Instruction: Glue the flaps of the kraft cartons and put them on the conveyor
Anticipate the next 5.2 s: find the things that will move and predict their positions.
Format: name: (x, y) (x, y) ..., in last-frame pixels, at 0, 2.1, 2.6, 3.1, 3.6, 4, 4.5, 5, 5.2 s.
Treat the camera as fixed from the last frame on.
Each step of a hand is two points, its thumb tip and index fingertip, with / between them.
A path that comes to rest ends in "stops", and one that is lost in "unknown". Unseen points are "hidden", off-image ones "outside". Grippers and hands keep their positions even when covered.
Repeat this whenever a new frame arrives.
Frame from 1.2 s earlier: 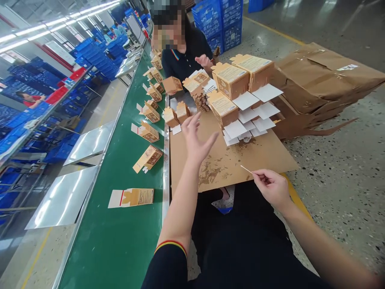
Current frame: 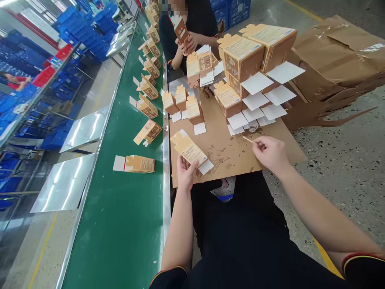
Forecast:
thin wooden glue stick: (248, 140) (233, 168) (244, 161) (253, 161) (256, 129) (246, 142) (214, 172) (229, 166) (227, 167)
printed kraft carton: (189, 151) (181, 166) (139, 176) stops
printed kraft carton: hidden (176, 112) (176, 112) (171, 111) (187, 146) (184, 152) (191, 153) (200, 160) (199, 159)
left hand: (196, 161)/(187, 151) (192, 170)/(179, 165) (139, 182)/(108, 190) (178, 124)/(167, 112) (177, 148)/(176, 146) (186, 156)/(185, 149) (200, 159)/(188, 154) (211, 168)/(199, 158) (208, 168)/(194, 158)
right hand: (252, 145)/(251, 147) (239, 171)/(237, 175) (249, 166)/(247, 169) (260, 166)/(256, 169) (254, 127)/(262, 135) (251, 147)/(248, 149) (220, 174)/(220, 182) (236, 170)/(233, 175) (234, 171)/(232, 176)

